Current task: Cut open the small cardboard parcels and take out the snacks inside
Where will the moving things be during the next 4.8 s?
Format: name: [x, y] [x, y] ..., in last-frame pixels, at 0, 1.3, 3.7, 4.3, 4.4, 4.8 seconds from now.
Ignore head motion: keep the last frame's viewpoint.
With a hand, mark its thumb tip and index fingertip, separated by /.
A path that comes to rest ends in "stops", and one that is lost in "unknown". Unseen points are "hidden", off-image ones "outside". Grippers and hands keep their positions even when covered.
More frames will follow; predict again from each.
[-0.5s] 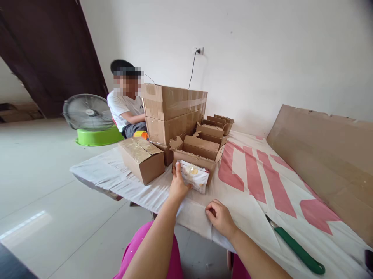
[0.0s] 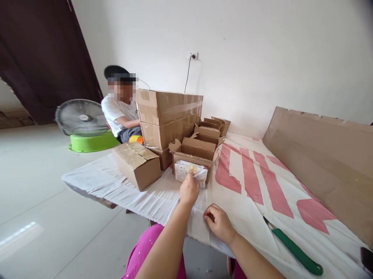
white snack packet: [192, 173] [187, 163] stops
small taped cardboard parcel: [138, 164] [143, 172] [245, 221] [252, 219] stops
green utility knife: [294, 248] [294, 248] [294, 248] [301, 250] [299, 250] [316, 201]
left hand: [196, 183]/[193, 173] [142, 179]/[141, 171] [231, 241]/[233, 232] [225, 221]/[230, 211] stops
right hand: [207, 217]/[204, 218] [205, 214]/[205, 216] outside [291, 246]/[290, 243] [294, 248]/[291, 241] [308, 204]/[304, 193]

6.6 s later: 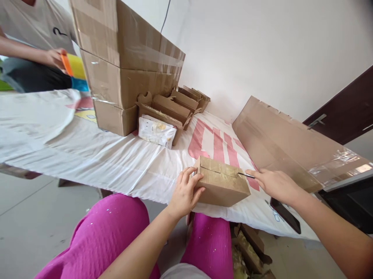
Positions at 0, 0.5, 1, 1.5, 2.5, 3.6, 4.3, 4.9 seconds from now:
green utility knife: [254, 177] [236, 176] [248, 180] [258, 190] [250, 207] stops
small white sticker label: hidden hidden hidden hidden [194, 172] [182, 177] [224, 230] [280, 219]
left hand: [201, 186]/[203, 177] [201, 186]/[203, 177] [200, 186]/[203, 177] [201, 186]/[202, 173] [195, 177]/[194, 170] [193, 178]/[189, 180] [226, 233]/[221, 231] [223, 227]/[223, 232]
right hand: [258, 178]/[246, 173] [239, 177]/[227, 167] [250, 180]/[238, 175] [255, 189]/[250, 183] [237, 207]/[239, 201] [243, 210]/[247, 203] [225, 230]/[224, 234] [280, 215]/[283, 217]

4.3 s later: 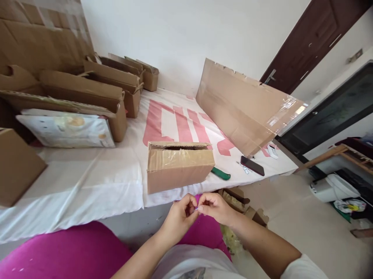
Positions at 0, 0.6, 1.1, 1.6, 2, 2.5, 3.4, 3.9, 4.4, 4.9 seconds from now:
small taped cardboard parcel: [178, 167] [178, 167] [181, 166] [186, 174] [186, 167] [186, 167] [186, 174] [176, 176] [120, 156] [121, 156]
yellow snack box: hidden hidden hidden [182, 165] [182, 164] [183, 162] [178, 169] [204, 147] [214, 147] [195, 166]
small white sticker label: [197, 208] [250, 172] hidden hidden hidden hidden hidden hidden hidden hidden
left hand: [199, 209]/[195, 210] [193, 207]/[194, 213] [151, 176]/[147, 163] [149, 185]/[156, 193] [146, 188]/[156, 194] [144, 184]/[158, 188] [162, 193]/[158, 184] [154, 194]/[148, 186] [94, 192]/[87, 184] [82, 190]/[71, 183]
right hand: [196, 209]/[198, 211] [249, 169]/[251, 169] [230, 162]/[230, 159] [214, 172]/[209, 169] [202, 170]/[200, 163] [196, 166]/[192, 165] [184, 180]/[180, 160] [219, 158]/[226, 138] [222, 152]/[227, 144] [202, 164]/[205, 154]

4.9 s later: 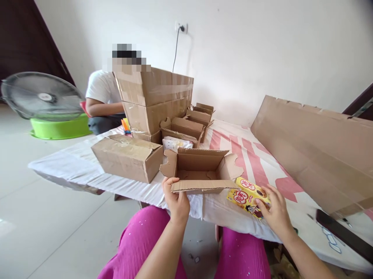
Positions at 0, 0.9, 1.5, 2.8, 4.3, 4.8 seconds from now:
small taped cardboard parcel: [201, 170] [185, 161] [186, 159] [189, 147] [190, 144] [190, 144]
yellow snack box: [249, 197] [251, 198] [252, 198] [253, 197] [222, 166] [196, 174]
left hand: [180, 186]/[178, 180] [191, 184]/[174, 171] [195, 185]/[182, 169] [199, 165]/[183, 154] [219, 167]/[211, 159] [204, 188]/[200, 174]
right hand: [258, 197]/[262, 187] [255, 205]/[269, 195] [256, 205]/[268, 196] [256, 205]/[267, 195] [227, 178]/[231, 167] [210, 192]/[207, 184]

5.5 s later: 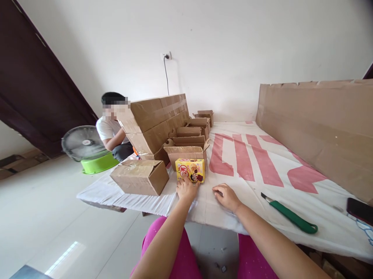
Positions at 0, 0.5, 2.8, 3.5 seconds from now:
small taped cardboard parcel: [140, 177] [140, 177] [243, 207] [231, 206]
green utility knife: [290, 215] [290, 215] hidden [269, 185]
yellow snack box: [190, 170] [187, 167] [180, 167] [180, 167]
left hand: [196, 182]/[182, 173] [197, 176]/[189, 168] [231, 209]/[217, 192] [214, 199]/[210, 187]
right hand: [216, 193]/[211, 191] [216, 193]/[211, 191] [281, 216]/[276, 205] [264, 189]/[253, 176]

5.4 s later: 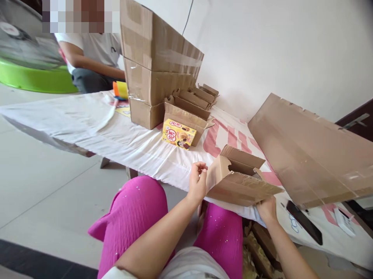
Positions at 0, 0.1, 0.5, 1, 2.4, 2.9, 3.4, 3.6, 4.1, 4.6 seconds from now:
small taped cardboard parcel: [241, 180] [241, 179] [231, 170] [228, 171] [244, 192] [245, 192] [236, 187] [236, 188] [243, 209] [236, 197]
left hand: [204, 169]/[205, 166] [203, 167]/[203, 165] [202, 167]/[205, 155] [207, 169]/[202, 159] [220, 193]/[217, 195] [213, 184]/[215, 191] [223, 194]/[225, 189] [223, 192]/[224, 189] [223, 187]/[223, 187] [219, 176]/[214, 165]
right hand: [259, 195]/[257, 191] [262, 195]/[259, 190] [257, 198]/[266, 183] [252, 200]/[256, 197] [263, 195]/[276, 181] [268, 198]/[284, 188] [262, 212]/[259, 204] [258, 212]/[257, 204] [267, 200]/[288, 189] [242, 187]/[242, 173]

